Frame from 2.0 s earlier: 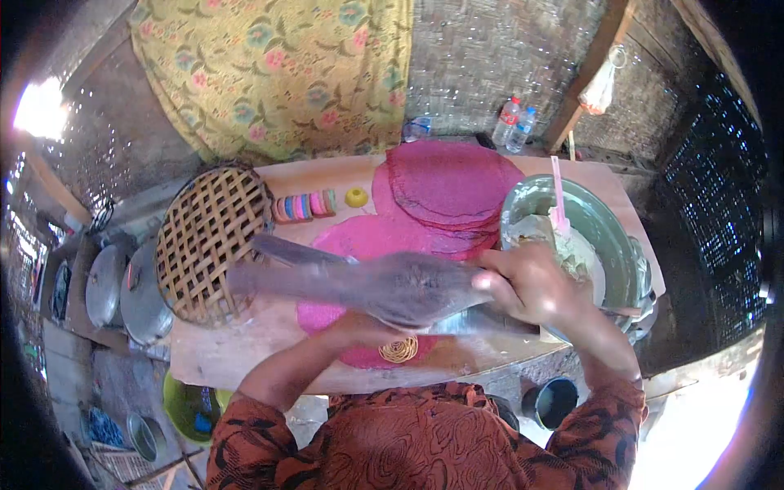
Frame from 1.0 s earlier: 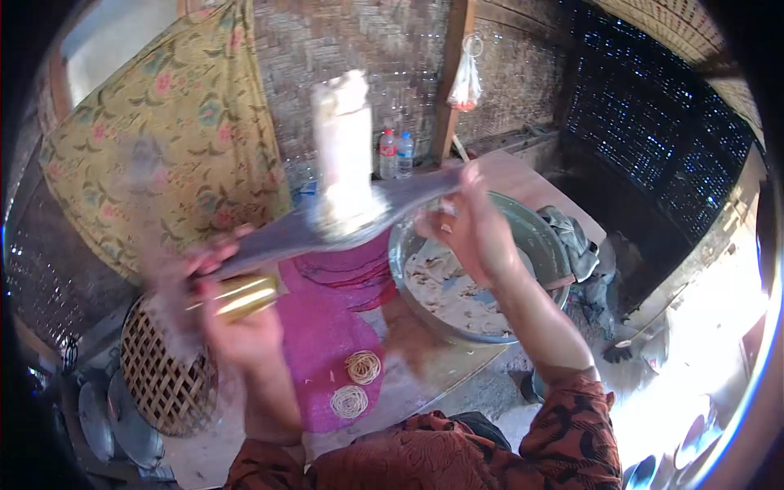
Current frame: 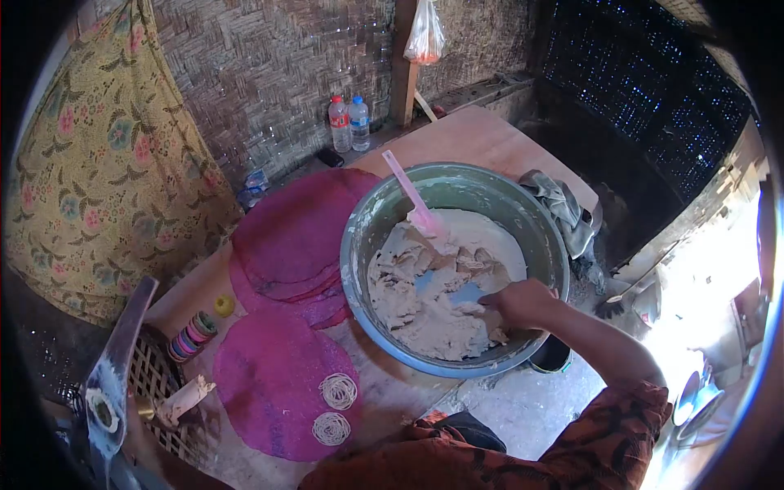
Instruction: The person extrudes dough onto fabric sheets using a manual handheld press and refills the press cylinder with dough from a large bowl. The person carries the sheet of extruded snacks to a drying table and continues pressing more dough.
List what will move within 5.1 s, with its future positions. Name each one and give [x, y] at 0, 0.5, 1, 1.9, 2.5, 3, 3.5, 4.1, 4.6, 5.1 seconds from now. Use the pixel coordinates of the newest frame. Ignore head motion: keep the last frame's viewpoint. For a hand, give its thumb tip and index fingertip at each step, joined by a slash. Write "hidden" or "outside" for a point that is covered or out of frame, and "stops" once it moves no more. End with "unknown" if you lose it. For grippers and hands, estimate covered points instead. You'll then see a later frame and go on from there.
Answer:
wooden press handle with brass cylinder: [108, 414] [173, 389] [256, 342] [200, 351] [161, 377] [143, 401] [228, 483] outside [265, 450] [249, 467]
wooden press plunger with handles: [164, 414] hidden hidden hidden [147, 433] [287, 476] [236, 478] [248, 435] [250, 426] [232, 445]
dough-covered knife: [478, 306] [492, 297] [341, 320] [159, 403] [387, 343] [515, 360] stops
left hand: [122, 395]/[110, 383] [203, 392]/[167, 358] [268, 347]/[250, 323] [210, 356]/[184, 341] [171, 372]/[139, 361] [144, 406]/[151, 393] outside/[232, 471] outside/[177, 459] [180, 408]/[186, 400] [161, 426]/[168, 424]
right hand: [505, 317]/[489, 308] [544, 305]/[512, 293] [477, 312]/[410, 303] [290, 430]/[226, 408] [470, 363]/[442, 338] [290, 429]/[267, 468] outside/[219, 442] outside/[312, 487] [280, 438]/[306, 447] [268, 464]/[302, 461]

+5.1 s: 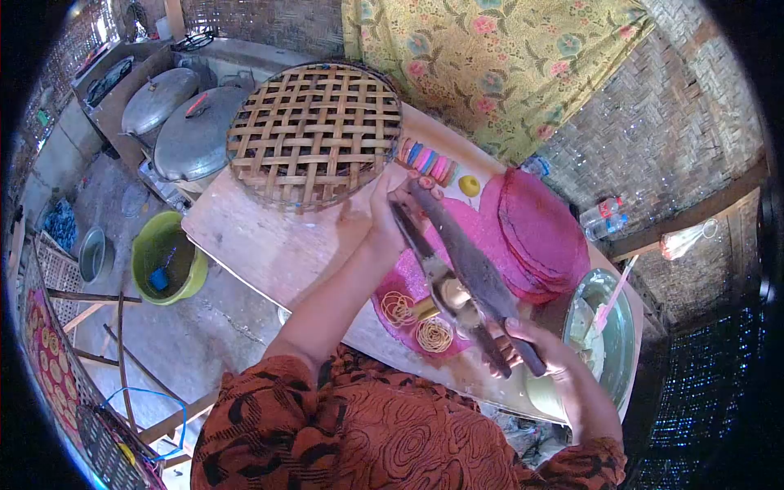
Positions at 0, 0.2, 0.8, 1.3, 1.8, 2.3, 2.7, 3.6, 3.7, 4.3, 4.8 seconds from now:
wooden press handle with brass cylinder: [446, 295] [442, 282] [432, 293] [461, 276] [470, 279] [474, 279] [463, 263] [496, 247] [498, 256] hidden hidden
wooden press plunger with handles: [478, 272] [470, 261] [458, 274] [491, 263] [496, 265] [497, 265] [484, 255] [514, 239] [515, 245] [498, 213] [539, 242]
left hand: [387, 163]/[409, 175] [383, 147]/[406, 160] [378, 161]/[401, 177] [423, 148]/[446, 168] [420, 162]/[443, 180] [427, 163]/[447, 183] [432, 146]/[445, 167] [455, 143]/[464, 162] [451, 152]/[462, 170] [428, 89]/[434, 118] [478, 89]/[485, 118]
right hand: [507, 320]/[481, 340] [501, 314]/[480, 336] [488, 324]/[470, 344] [515, 303]/[484, 320] [526, 296]/[506, 324] [526, 301]/[510, 328] [509, 291]/[488, 314] [543, 262]/[529, 292] [544, 266]/[533, 299] [555, 272]/[539, 274] [537, 311]/[547, 300]

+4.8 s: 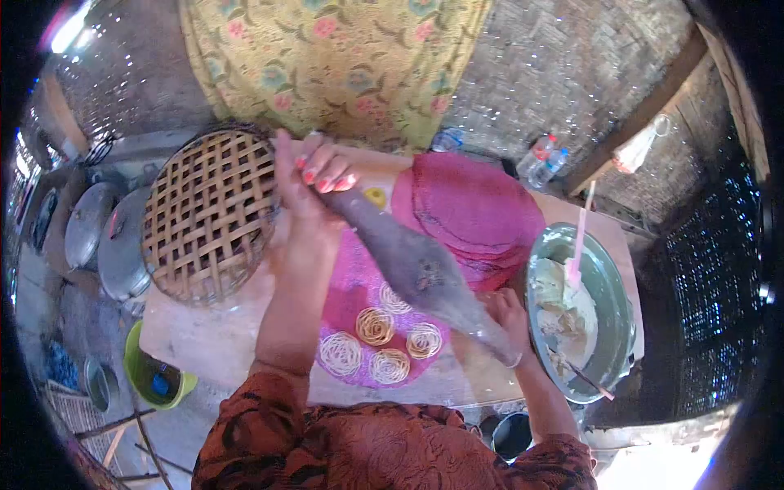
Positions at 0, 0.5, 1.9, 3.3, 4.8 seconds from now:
wooden press handle with brass cylinder: hidden hidden hidden [485, 354] [393, 139]
wooden press plunger with handles: [420, 269] [394, 289] [462, 278] [627, 353] [418, 206]
dough-covered knife: [586, 379] [586, 379] [586, 379] [586, 379] [582, 354]
left hand: [281, 130]/[293, 165] [264, 152]/[280, 189] [384, 195]/[399, 214] [481, 367]/[493, 337] [420, 150]/[399, 126]
right hand: [480, 312]/[488, 296] [501, 302]/[509, 287] [494, 293]/[499, 325] [629, 338]/[644, 315] [591, 357]/[585, 349]

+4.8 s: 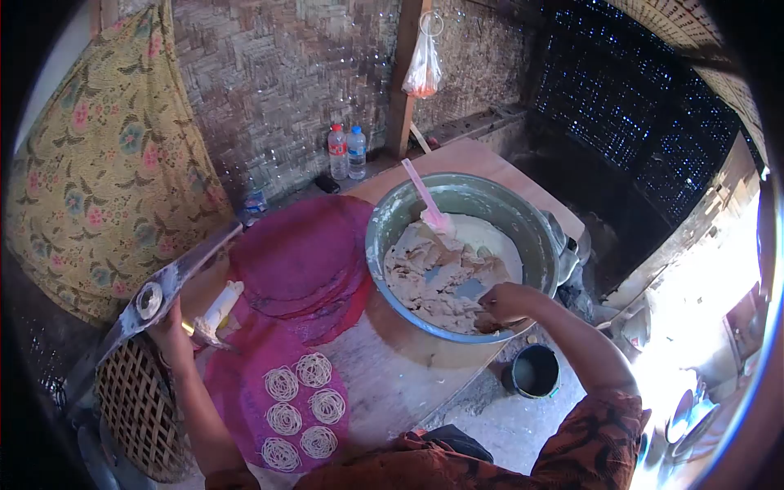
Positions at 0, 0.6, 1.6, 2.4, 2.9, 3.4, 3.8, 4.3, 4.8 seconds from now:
wooden press handle with brass cylinder: [149, 303] [274, 313] [446, 230] [434, 216] [389, 209] [117, 281] [155, 400] [220, 451] [237, 432]
wooden press plunger with handles: [206, 331] [175, 350] hidden hidden [258, 275] [233, 404] [282, 432] [200, 427] [244, 374]
dough-covered knife: [483, 315] [388, 273] [503, 267] [487, 157] [435, 247] [466, 293] [518, 316] stops
left hand: [169, 295]/[150, 286] [280, 309]/[264, 290] [443, 235]/[447, 214] [452, 223]/[441, 197] [402, 209]/[389, 178] [150, 301]/[144, 275] [150, 403]/[151, 377] [242, 464]/[227, 438] [244, 455]/[211, 391]
right hand: [496, 311]/[487, 305] [464, 267]/[427, 248] [583, 313]/[567, 283] [535, 275]/[539, 233] [464, 316]/[457, 286] [468, 342]/[465, 311] [290, 394]/[257, 427] [241, 475]/[186, 404] [293, 417]/[274, 432]

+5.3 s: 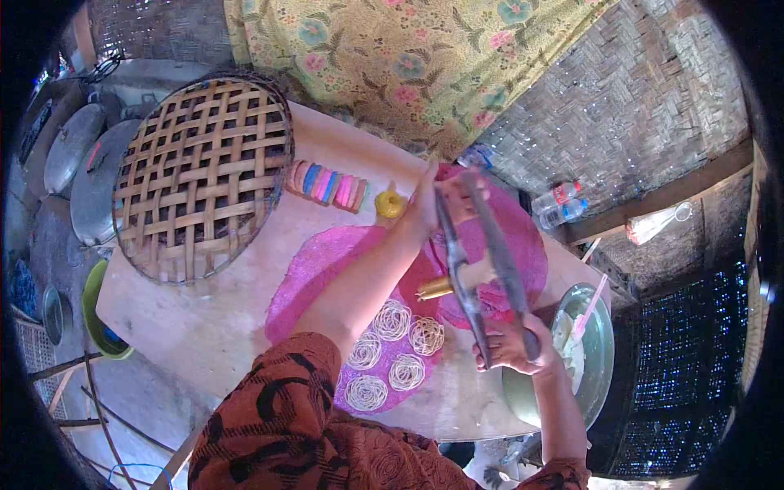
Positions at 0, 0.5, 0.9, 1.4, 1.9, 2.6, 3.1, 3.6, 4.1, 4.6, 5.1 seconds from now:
wooden press handle with brass cylinder: [461, 278] [454, 266] [450, 263] [440, 256] [414, 232] [420, 242] [391, 263] [388, 275] [379, 278] [342, 304] [334, 330]
wooden press plunger with handles: [505, 267] [489, 254] [483, 252] [469, 251] [446, 224] [448, 234] [419, 250] [419, 260] [406, 265] [369, 291] [360, 315]
left hand: [440, 157]/[476, 170] [414, 142]/[450, 153] [407, 137]/[442, 150] [411, 137]/[436, 152] [363, 110]/[395, 124] [362, 133]/[391, 144] [341, 137]/[362, 154] [311, 142]/[337, 159] [309, 159]/[331, 178] [266, 167]/[289, 191] [235, 192]/[256, 217]
right hand: [529, 317]/[479, 330] [513, 317]/[482, 326] [504, 318]/[483, 323] [486, 307]/[468, 314] [477, 265]/[457, 292] [471, 267]/[465, 294] [461, 278]/[434, 309] [462, 289]/[448, 328] [444, 293]/[438, 325] [419, 310]/[405, 347] [412, 336]/[414, 369]

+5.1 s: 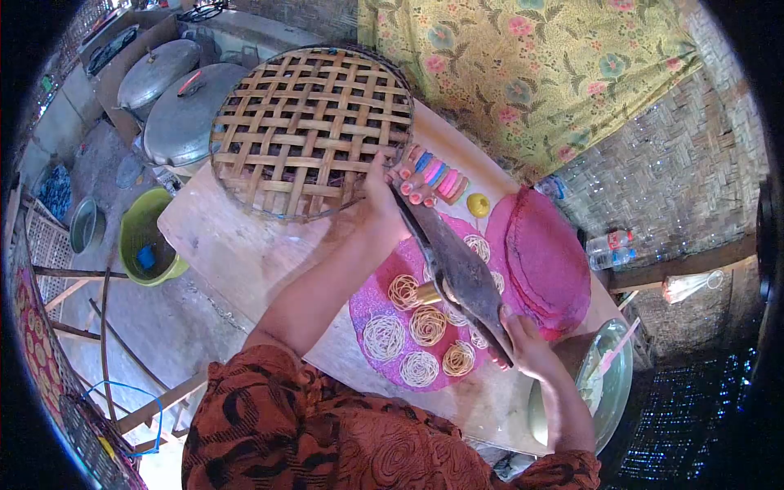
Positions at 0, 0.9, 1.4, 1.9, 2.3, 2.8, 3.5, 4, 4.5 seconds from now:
wooden press handle with brass cylinder: [441, 287] [412, 272] [467, 382] [563, 418] [578, 346] [598, 185] [371, 78] [653, 368] [654, 399]
wooden press plunger with handles: [469, 278] [438, 261] [459, 383] [642, 453] [633, 433] [585, 270] [389, 188] [668, 299] hidden
dough-covered knife: [583, 459] [583, 459] [583, 459] [583, 459] [583, 459] [573, 452] [572, 446] [634, 432] [666, 431]
left hand: [377, 147]/[398, 172] [335, 123]/[366, 162] [477, 439]/[498, 407] [530, 450]/[539, 432] [579, 379]/[593, 361] [578, 227]/[606, 221] [398, 114]/[391, 94] [657, 354]/[671, 350] [650, 403]/[666, 391]
right hand: [504, 306]/[491, 342] [482, 305]/[474, 326] [524, 364]/[519, 358] [622, 451]/[647, 441] [664, 461]/[658, 458] [579, 449]/[580, 447] [581, 452]/[579, 450] [637, 454]/[632, 446] [647, 453]/[661, 437]

